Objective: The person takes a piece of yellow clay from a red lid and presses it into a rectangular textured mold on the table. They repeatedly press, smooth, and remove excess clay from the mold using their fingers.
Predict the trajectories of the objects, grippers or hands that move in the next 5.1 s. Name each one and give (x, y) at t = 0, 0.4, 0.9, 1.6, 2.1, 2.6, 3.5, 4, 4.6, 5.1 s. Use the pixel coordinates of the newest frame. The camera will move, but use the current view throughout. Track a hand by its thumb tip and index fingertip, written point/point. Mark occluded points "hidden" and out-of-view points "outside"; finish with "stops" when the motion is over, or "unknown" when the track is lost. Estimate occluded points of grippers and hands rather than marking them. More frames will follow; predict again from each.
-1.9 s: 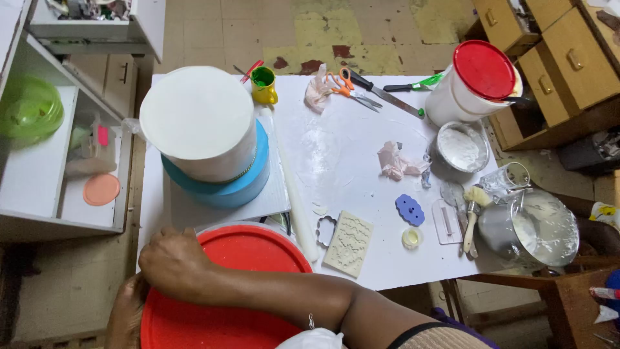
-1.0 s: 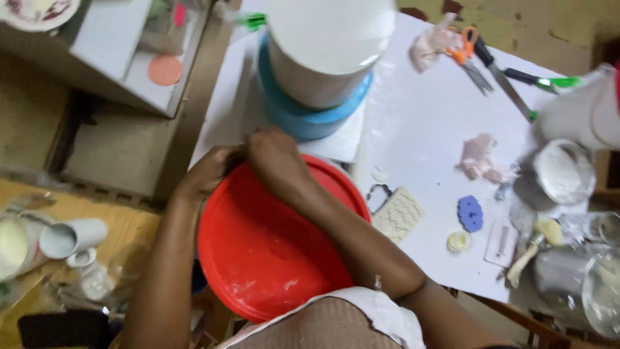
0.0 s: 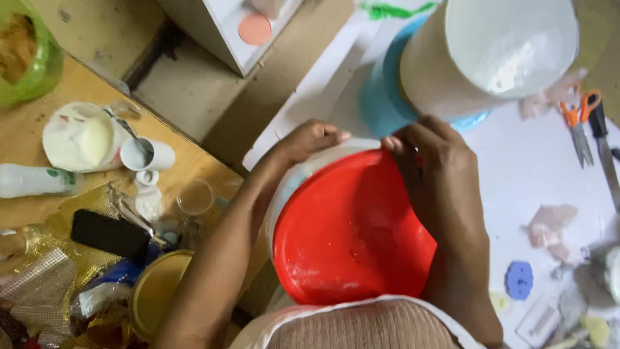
large red bucket lid: (360, 233) (369, 225) (552, 247) outside (499, 305) (361, 234) (357, 228) stops
large lump of yellow clay: hidden hidden (363, 260) (369, 226) (398, 281) (324, 314) outside (396, 306) (324, 245) (341, 276)
left hand: (348, 136)/(353, 147) (330, 117)/(321, 130) (310, 211)/(318, 202) (362, 248)/(371, 206) (387, 262)/(395, 233) (328, 330)/(321, 263) (431, 345)/outside (397, 301)/(412, 281) (347, 249)/(329, 226) outside/(497, 347)
right hand: (389, 139)/(393, 149) (454, 201)/(446, 191) outside outside outside (465, 270)/(466, 245) outside outside/(506, 347) outside outside

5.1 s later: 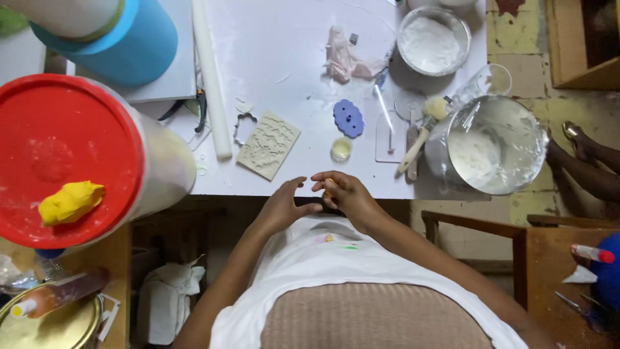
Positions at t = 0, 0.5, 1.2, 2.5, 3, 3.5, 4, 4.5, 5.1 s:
small piece of yellow clay: (328, 192) (357, 188) hidden (279, 160) (272, 150) (302, 168) (278, 159) (256, 135) (256, 135)
tiny yellow clay ornament: hidden hidden hidden hidden hidden hidden (313, 137) (297, 138) (297, 137)
cream rectangular textured mold: (267, 145) (272, 148) (298, 146) stops
small clear cup with pale yellow contents: (341, 148) (341, 148) (357, 158) (361, 155) stops
left hand: (320, 210)/(304, 179) (259, 149)/(250, 133) (280, 156)/(271, 133) (280, 163)/(281, 147) (281, 142)/(280, 144) (292, 138)/(311, 157) (279, 149)/(284, 153) (290, 163)/(288, 135) (293, 164)/(292, 134)
right hand: (326, 180)/(314, 176) (358, 171)/(351, 171) (348, 162)/(371, 148) (306, 158)/(313, 147) (368, 169)/(370, 148) (297, 163)/(299, 149) (314, 138)/(313, 131) (297, 142)/(301, 138) (294, 134)/(299, 130)

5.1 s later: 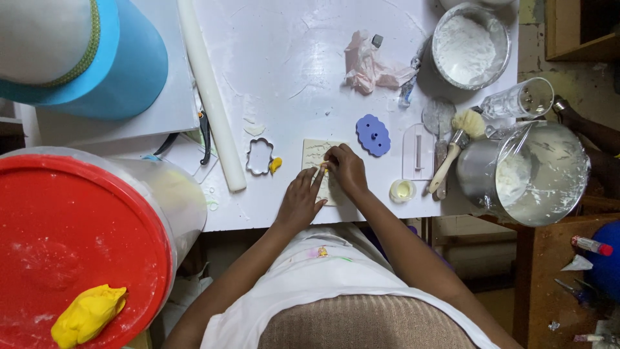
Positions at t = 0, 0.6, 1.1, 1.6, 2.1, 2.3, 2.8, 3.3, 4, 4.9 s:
left hand: (325, 201)/(322, 169) (325, 192)/(322, 161) (329, 202)/(325, 169) (329, 201)/(323, 172) (318, 189)/(318, 159) (317, 190)/(317, 159) (316, 192)/(323, 161) (329, 194)/(320, 163) (328, 195)/(319, 164) (334, 197)/(331, 163)
right hand: (322, 165)/(327, 160) (324, 167)/(326, 158) (325, 166)/(328, 160) (351, 150)/(344, 144) (345, 182)/(328, 165) (331, 184)/(322, 167) (333, 193)/(330, 183) (348, 188)/(337, 170) (332, 191)/(342, 158) (366, 187)/(357, 176)

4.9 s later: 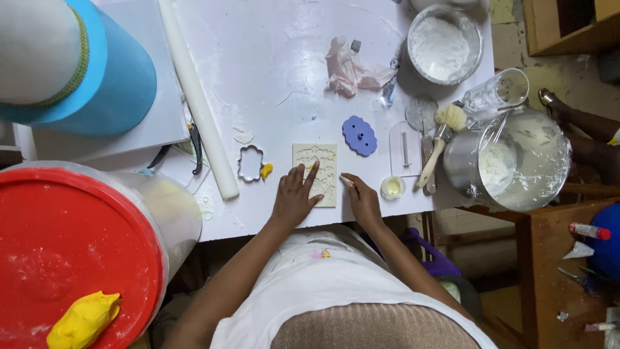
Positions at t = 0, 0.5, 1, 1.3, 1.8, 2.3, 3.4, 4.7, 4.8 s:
left hand: (323, 196)/(317, 163) (318, 192)/(307, 164) (314, 195)/(308, 171) (303, 184)/(299, 183) (329, 194)/(321, 164) (334, 204)/(323, 168) (330, 206)/(318, 169) outside outside
right hand: (353, 184)/(343, 173) (330, 192)/(320, 166) (340, 189)/(320, 171) (342, 179)/(348, 177) (360, 185)/(354, 182) (359, 184)/(355, 160) (341, 189)/(332, 174) (212, 146)/(207, 139) (203, 138)/(206, 139)

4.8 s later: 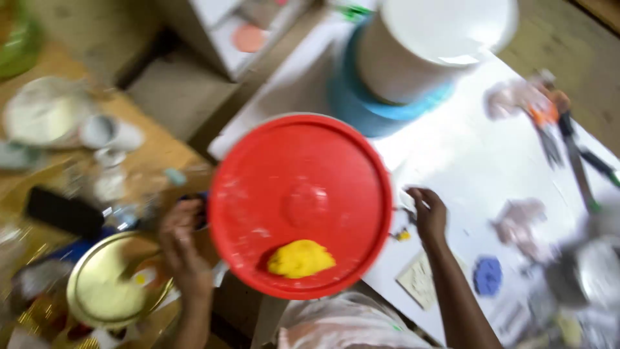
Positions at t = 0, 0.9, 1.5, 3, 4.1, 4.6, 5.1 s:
tiny yellow clay ornament: (437, 269) (437, 269) (437, 269) (437, 269) (437, 269) (443, 278) (444, 286)
left hand: (178, 233)/(186, 209) (497, 251)/(504, 260) (424, 279)/(420, 252) (452, 227)/(452, 225) (423, 267)/(428, 250) (438, 281)/(433, 265) (449, 288)/(449, 277)
right hand: (413, 191)/(408, 191) (433, 294)/(445, 272) (442, 295)/(466, 277) (458, 256)/(458, 252) (437, 291)/(443, 273) (457, 290)/(466, 281) (448, 290)/(454, 281)

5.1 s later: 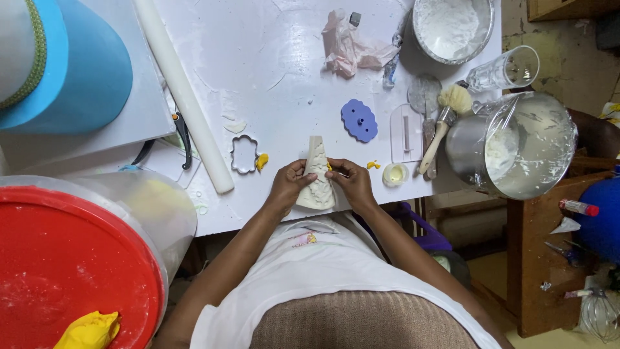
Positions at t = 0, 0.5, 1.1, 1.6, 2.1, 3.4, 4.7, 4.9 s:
tiny yellow clay ornament: (328, 167) (330, 168) (333, 173) (336, 166) (321, 176) (311, 157) (298, 150) (283, 127)
cream rectangular textured mold: (317, 174) (317, 177) (320, 179) (301, 176) stops
left hand: (319, 175)/(316, 162) (318, 178)/(318, 170) (324, 184)/(322, 175) (290, 184)/(285, 172) (319, 173)/(320, 166) (286, 155)/(303, 149) (296, 154)/(292, 147) (282, 131)/(277, 126)
right hand: (324, 173)/(326, 159) (329, 169)/(328, 163) (332, 169)/(329, 168) (350, 163)/(334, 159) (337, 158)/(318, 155) (324, 169)/(327, 159) (353, 174)/(356, 175) (376, 182)/(369, 177)

